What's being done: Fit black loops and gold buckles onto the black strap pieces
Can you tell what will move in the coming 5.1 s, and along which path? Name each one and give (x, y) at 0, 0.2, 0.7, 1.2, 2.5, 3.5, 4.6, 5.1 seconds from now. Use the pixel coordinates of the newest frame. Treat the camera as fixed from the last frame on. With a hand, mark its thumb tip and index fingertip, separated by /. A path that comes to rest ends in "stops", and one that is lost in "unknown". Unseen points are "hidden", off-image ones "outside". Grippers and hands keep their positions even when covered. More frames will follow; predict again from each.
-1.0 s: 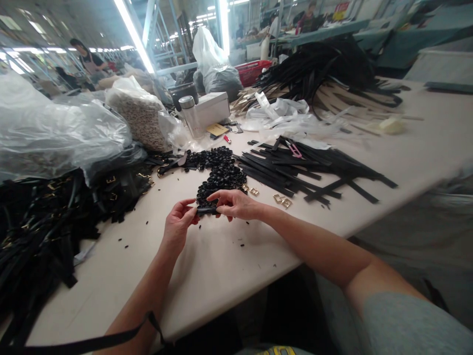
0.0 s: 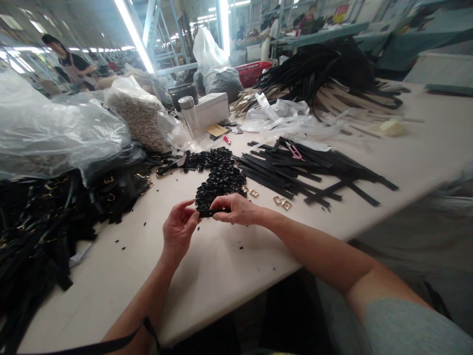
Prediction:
black strap piece: (211, 211) (209, 213) (217, 203) (229, 189) (214, 205) (217, 207) (219, 201) (218, 201)
gold buckle: hidden hidden hidden (225, 209) (203, 204) (207, 207) (217, 201) (218, 203)
left hand: (199, 214)/(193, 201) (202, 213)/(196, 200) (212, 203)/(208, 202) (225, 214)/(224, 214) (202, 203)/(198, 205) (207, 207)/(204, 210) (214, 206)/(216, 202) (214, 204)/(220, 199)
right hand: (214, 217)/(210, 215) (213, 213)/(212, 215) (216, 208)/(217, 209) (224, 189)/(226, 190) (217, 207)/(218, 208) (217, 209)/(215, 211) (218, 203)/(223, 210) (215, 209)/(219, 213)

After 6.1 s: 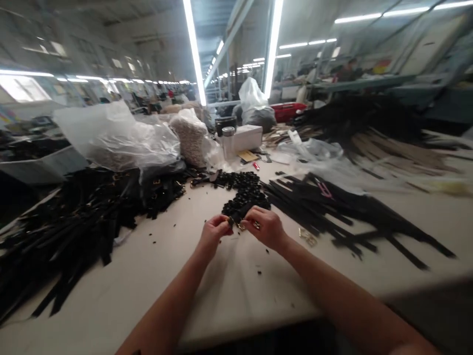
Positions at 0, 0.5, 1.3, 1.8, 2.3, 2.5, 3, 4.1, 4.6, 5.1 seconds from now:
black strap piece: (236, 217) (244, 199) (237, 197) (231, 205) (233, 204) (232, 203) (234, 202) (227, 205) (229, 217) (233, 217)
small black loop: hidden hidden (221, 225) (229, 230) (231, 222) (234, 223) (237, 224) (234, 222) (235, 226) (238, 227)
left hand: (234, 222)/(232, 223) (243, 225)/(242, 223) (222, 224)/(218, 225) (229, 230)/(225, 230) (231, 221)/(229, 223) (235, 224)/(232, 227) (239, 228)/(235, 226) (235, 222)/(231, 220) (235, 229)/(232, 226) (237, 227)/(235, 225)
right hand: (243, 222)/(247, 225) (239, 225)/(235, 220) (241, 219)/(243, 223) (239, 223)/(240, 229) (236, 225)/(240, 229) (236, 225)/(239, 229) (242, 221)/(242, 227) (237, 228)/(241, 233) (239, 236)/(243, 241) (240, 232)/(245, 238)

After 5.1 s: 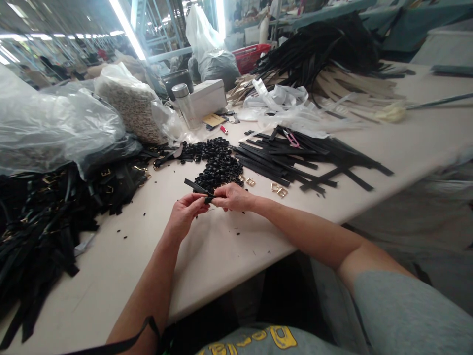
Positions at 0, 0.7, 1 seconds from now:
right hand: (212, 202)/(218, 207) (214, 205)/(209, 207) (212, 205)/(206, 203)

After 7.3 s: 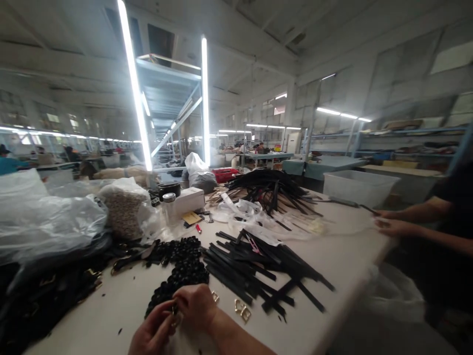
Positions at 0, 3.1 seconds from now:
right hand: (174, 303)/(171, 303) (179, 296)/(179, 288)

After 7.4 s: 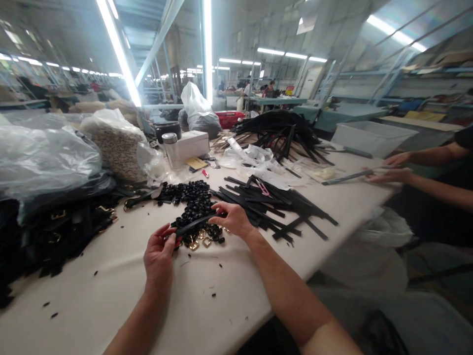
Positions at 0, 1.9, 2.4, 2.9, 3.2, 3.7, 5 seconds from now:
black strap piece: (194, 225) (198, 222) (198, 223) (202, 223) (199, 220) (201, 219) (212, 202)
left hand: (175, 233)/(167, 224) (189, 218)/(185, 210) (193, 219)/(187, 209) unknown
right hand: (208, 221)/(212, 209) (202, 225)/(202, 218) (202, 227)/(201, 218) (201, 228)/(200, 219) (204, 223)/(204, 216) (204, 223)/(204, 216) (218, 205)/(220, 206)

